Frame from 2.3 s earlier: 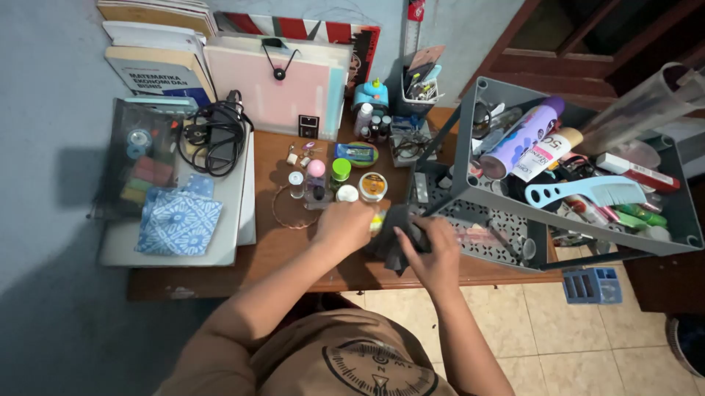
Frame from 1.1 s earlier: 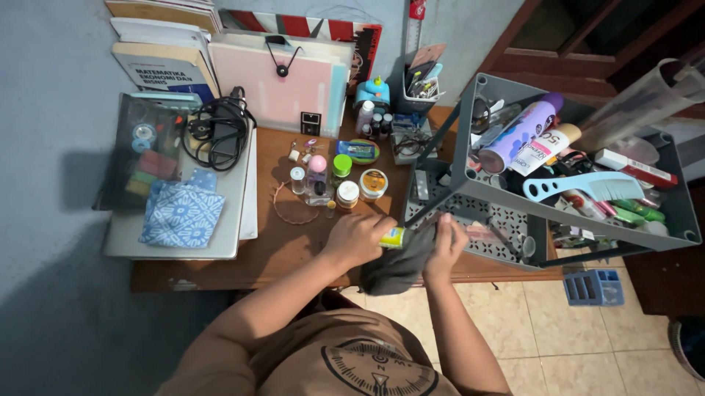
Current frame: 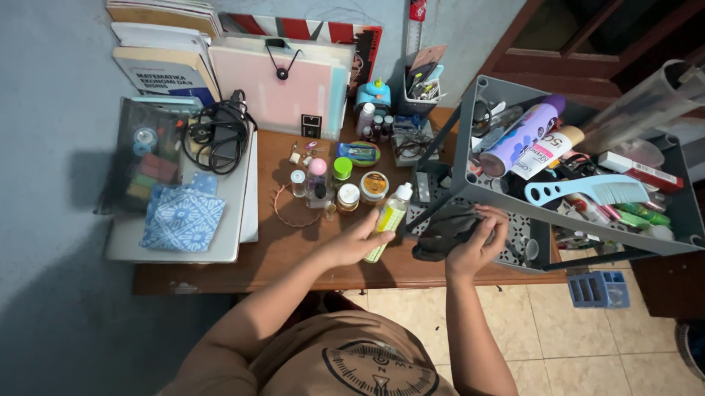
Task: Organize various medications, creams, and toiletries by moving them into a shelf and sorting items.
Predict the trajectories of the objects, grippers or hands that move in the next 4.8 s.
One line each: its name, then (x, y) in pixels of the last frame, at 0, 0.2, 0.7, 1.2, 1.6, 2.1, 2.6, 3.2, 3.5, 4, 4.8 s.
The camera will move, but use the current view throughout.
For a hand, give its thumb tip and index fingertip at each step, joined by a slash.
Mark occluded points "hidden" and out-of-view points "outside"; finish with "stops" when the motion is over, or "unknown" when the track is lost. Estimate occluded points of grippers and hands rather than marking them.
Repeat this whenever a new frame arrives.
yellow-labelled bottle with white cap: (388, 222) (397, 217) (403, 208) (390, 191) (402, 204) (398, 240) (404, 234) (387, 209) (379, 200) (393, 203) (405, 228)
dark grey cloth: (445, 231) (434, 232) (415, 225) (372, 265) (386, 265) (423, 232) (432, 232) (402, 242) (380, 251) (386, 262) (417, 248)
left hand: (395, 234)/(389, 204) (400, 234)/(398, 204) (390, 215)/(394, 204) (374, 188)/(385, 181) (383, 207)/(391, 213) (391, 228)/(404, 230) (402, 231)/(408, 227) (390, 217)/(385, 200) (372, 200)/(375, 187) (378, 205)/(391, 213) (406, 238)/(403, 214)
right hand: (492, 217)/(479, 214) (483, 217)/(472, 212) (417, 201)/(422, 211) (379, 236)/(385, 244) (390, 230)/(398, 242) (430, 197)/(432, 212) (439, 204)/(435, 212) (398, 220)/(402, 225) (371, 240)/(380, 237) (386, 236)/(395, 237) (421, 215)/(445, 213)

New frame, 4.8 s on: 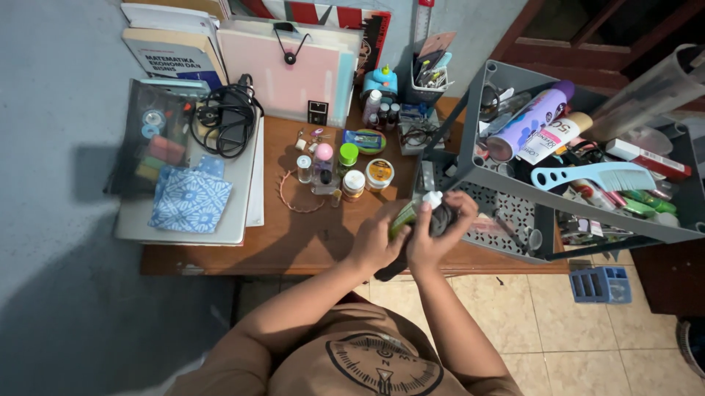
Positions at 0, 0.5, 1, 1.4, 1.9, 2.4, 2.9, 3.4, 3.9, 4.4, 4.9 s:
yellow-labelled bottle with white cap: (410, 215) (401, 243) (413, 223) (423, 210) (421, 211) (406, 188) (414, 215) (392, 226) (384, 245) (374, 214) (350, 209)
dark grey cloth: (422, 234) (422, 254) (427, 239) (410, 257) (383, 268) (375, 260) (415, 251) (414, 253) (390, 271) (389, 236) (387, 235)
left hand: (411, 224)/(408, 201) (391, 225)/(399, 263) (418, 231)/(406, 217) (413, 230)/(407, 206) (422, 223)/(418, 191) (403, 194)/(402, 156) (395, 235)/(426, 193) (395, 238)/(397, 219) (382, 245)/(381, 236) (363, 223)/(361, 209) (315, 213)/(331, 174)
right hand: (427, 202)/(450, 200) (418, 223)/(420, 215) (434, 192)/(440, 209) (465, 193)/(450, 187) (425, 233)/(451, 193) (406, 236)/(421, 206) (412, 226)/(431, 209) (424, 241)/(434, 214) (403, 236)/(422, 251) (372, 220)/(380, 189) (366, 216)/(369, 193)

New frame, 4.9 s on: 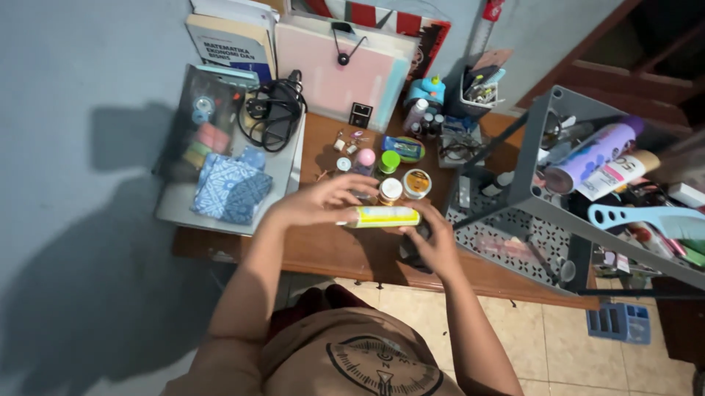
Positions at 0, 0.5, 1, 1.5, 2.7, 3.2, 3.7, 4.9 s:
yellow-labelled bottle with white cap: (382, 217) (354, 199) (322, 179) (314, 170) stops
dark grey cloth: (414, 246) (385, 244) (376, 240) (375, 246) (381, 244) stops
grey two-tier plastic shelf: (589, 204) (589, 204) (589, 204) (589, 204) (589, 204) (589, 204) (589, 204) (566, 205)
left hand: (356, 222)/(374, 182) (340, 212)/(351, 185) (321, 185)/(324, 163) (319, 176)/(314, 157) (334, 199)/(343, 189) (397, 228)/(408, 223) (462, 252)/(474, 249) (464, 254)/(471, 253)
right hand: (401, 228)/(408, 205) (370, 214)/(372, 199) (333, 206)/(338, 185) (308, 197)/(321, 170) (366, 198)/(368, 201) (423, 218)/(424, 221) (494, 240)/(490, 244) (520, 281)/(513, 272)

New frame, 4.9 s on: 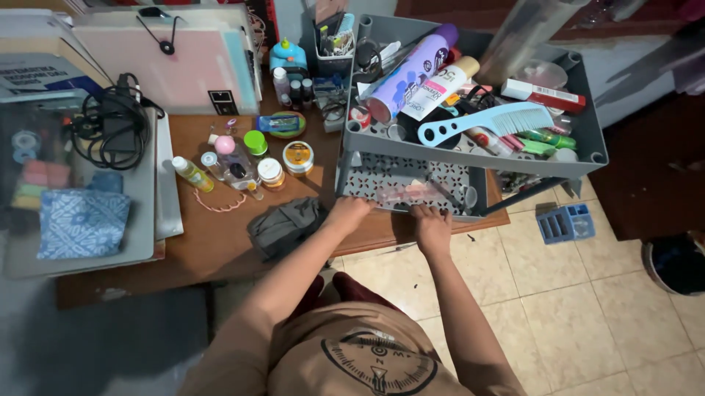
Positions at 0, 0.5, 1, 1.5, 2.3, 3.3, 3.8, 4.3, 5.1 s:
grey two-tier plastic shelf: (460, 130) (455, 121) (449, 109) (445, 107) (445, 103) (442, 106) (438, 101) (440, 99) (451, 105)
small dark spray bottle with white cap: (376, 129) (376, 129) (376, 129) (376, 129) (376, 129) hidden hidden hidden (370, 163)
left hand: (364, 208)/(371, 205) (360, 209)/(377, 204) (359, 201)/(374, 200) (355, 197)/(367, 198) (374, 194)/(377, 190) (380, 130)/(392, 118) (378, 124)/(385, 107) (372, 133)/(378, 124) (366, 165)/(373, 155)
right hand: (419, 217)/(412, 210) (420, 220)/(417, 209) (419, 214)/(416, 202) (419, 208)/(414, 196) (422, 205)/(413, 193) (418, 201)/(412, 190) (424, 200)/(415, 189) (423, 198)/(412, 187) (426, 203)/(417, 192)

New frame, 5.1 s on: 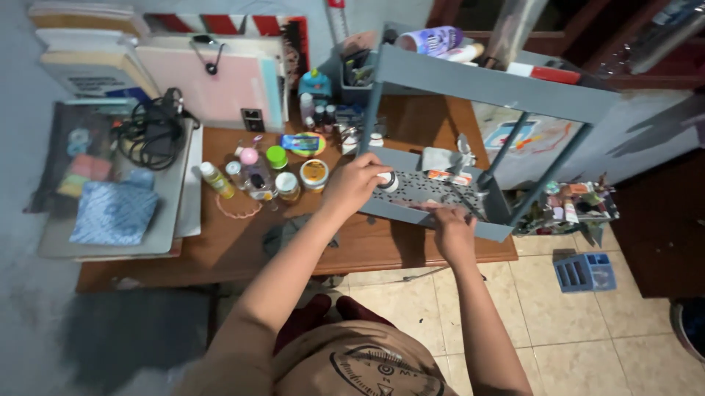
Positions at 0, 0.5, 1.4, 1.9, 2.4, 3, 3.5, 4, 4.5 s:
grey two-tier plastic shelf: (468, 134) (460, 133) (458, 136) (462, 132) (466, 130) (467, 128) (464, 131) (466, 130) (458, 124)
small dark spray bottle with white cap: (387, 180) (320, 199) stops
small flat white box: (365, 171) (365, 171) (365, 171) hidden hidden hidden (408, 163) (384, 198) (295, 213)
left hand: (384, 179)/(390, 170) (316, 197)/(319, 185) (321, 198)/(327, 192) (381, 186)/(388, 180) (383, 167)/(380, 160) (379, 172)/(378, 169) (404, 185)/(404, 176) (377, 218)/(385, 205) (294, 232)/(297, 218)

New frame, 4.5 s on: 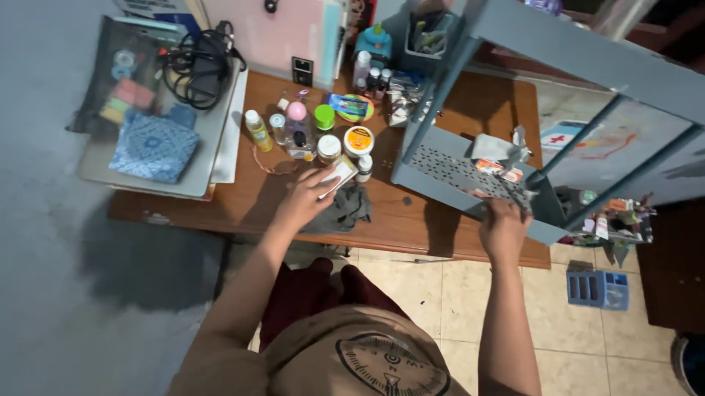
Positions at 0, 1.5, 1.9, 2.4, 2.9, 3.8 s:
grey two-tier plastic shelf: (534, 114) (542, 127) (539, 128) (536, 119) (528, 119) (548, 123)
white folded gauze: (491, 150) (491, 150) (491, 150) (500, 150) (497, 150) (476, 153)
left hand: (333, 195)/(339, 181) (425, 185)/(439, 184) (477, 175)/(489, 177) (482, 166)/(495, 151) (483, 150)/(492, 138) (482, 140)/(477, 137)

